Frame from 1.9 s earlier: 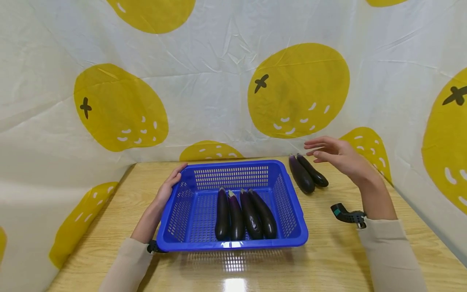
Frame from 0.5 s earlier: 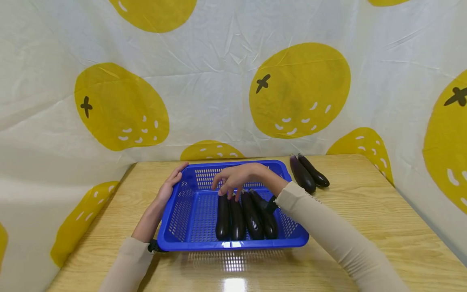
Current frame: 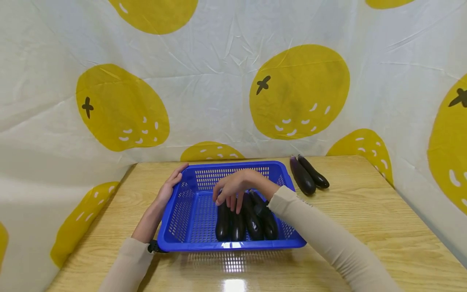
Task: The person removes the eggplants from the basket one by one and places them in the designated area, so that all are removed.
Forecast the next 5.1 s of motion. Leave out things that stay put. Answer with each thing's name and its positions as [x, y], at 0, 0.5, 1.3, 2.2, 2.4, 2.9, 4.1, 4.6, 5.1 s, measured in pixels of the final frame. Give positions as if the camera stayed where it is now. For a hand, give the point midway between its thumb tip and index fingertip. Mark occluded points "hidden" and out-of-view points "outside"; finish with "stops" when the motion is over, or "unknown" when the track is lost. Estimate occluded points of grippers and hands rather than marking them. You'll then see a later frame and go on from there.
dark purple eggplant: [223, 217] [222, 217] [218, 219] [214, 217] [214, 215] [213, 207] [219, 190] [229, 171] [256, 160]
right hand: [219, 205] [217, 210] [214, 218] [208, 215] [208, 212] [209, 204] [218, 187] [232, 172] [261, 159]

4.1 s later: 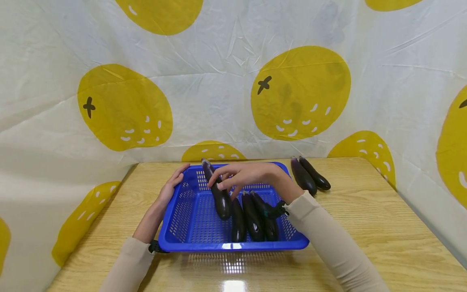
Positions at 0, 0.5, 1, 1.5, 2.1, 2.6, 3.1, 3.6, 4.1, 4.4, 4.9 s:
dark purple eggplant: [218, 191] [229, 171] [256, 160] [280, 153] [298, 153] [304, 152] [306, 149] [316, 141] [321, 139] [324, 138] [328, 137]
right hand: [217, 187] [231, 172] [261, 160] [287, 154] [304, 158] [310, 159] [313, 157] [321, 150] [327, 149] [330, 148] [333, 146]

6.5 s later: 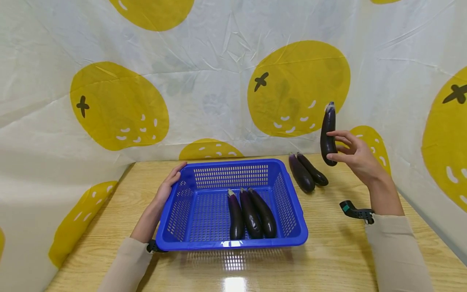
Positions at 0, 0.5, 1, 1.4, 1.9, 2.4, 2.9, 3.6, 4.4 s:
dark purple eggplant: [328, 135] [331, 142] [333, 149] [331, 153] [330, 158] [326, 164] [324, 167] stops
right hand: [333, 145] [335, 150] [334, 155] [334, 159] [334, 164] [333, 169] stops

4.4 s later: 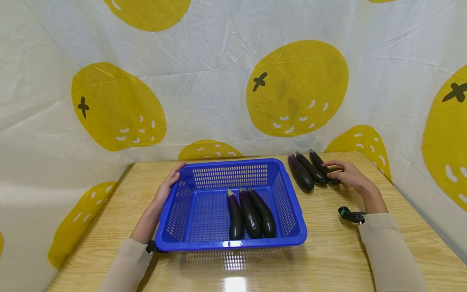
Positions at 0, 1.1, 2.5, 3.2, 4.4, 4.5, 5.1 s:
right hand: [330, 170] [330, 170] [334, 158] [330, 149] [254, 159] [244, 164] [225, 197]

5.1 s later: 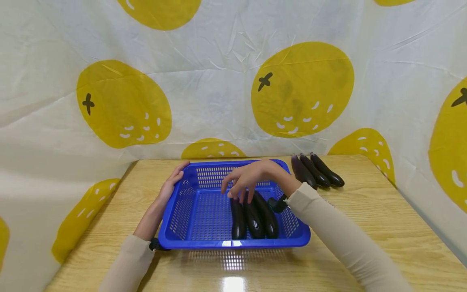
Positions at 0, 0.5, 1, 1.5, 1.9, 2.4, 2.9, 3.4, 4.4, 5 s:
dark purple eggplant with pale green stem: [238, 217] [238, 217] [233, 216] [231, 214] [229, 213] [228, 211] [226, 207] [224, 198] [233, 183] [243, 176]
right hand: [229, 197] [230, 204] [228, 209] [224, 207] [225, 215] [226, 217] [224, 213] [222, 205] [234, 190] [243, 182]

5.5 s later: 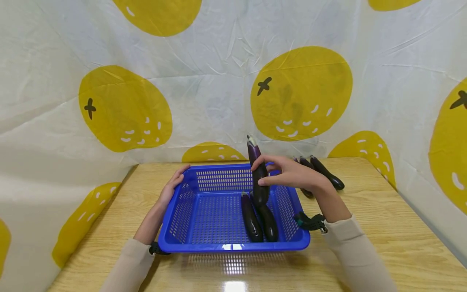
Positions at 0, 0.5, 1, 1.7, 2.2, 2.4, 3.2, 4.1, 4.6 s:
dark purple eggplant with pale green stem: [258, 171] [275, 163] [288, 162] [296, 156] [306, 148] [310, 144] [319, 140] [334, 142] [340, 148]
right hand: [260, 177] [279, 170] [291, 168] [300, 161] [310, 154] [313, 150] [321, 150] [336, 150] [342, 156]

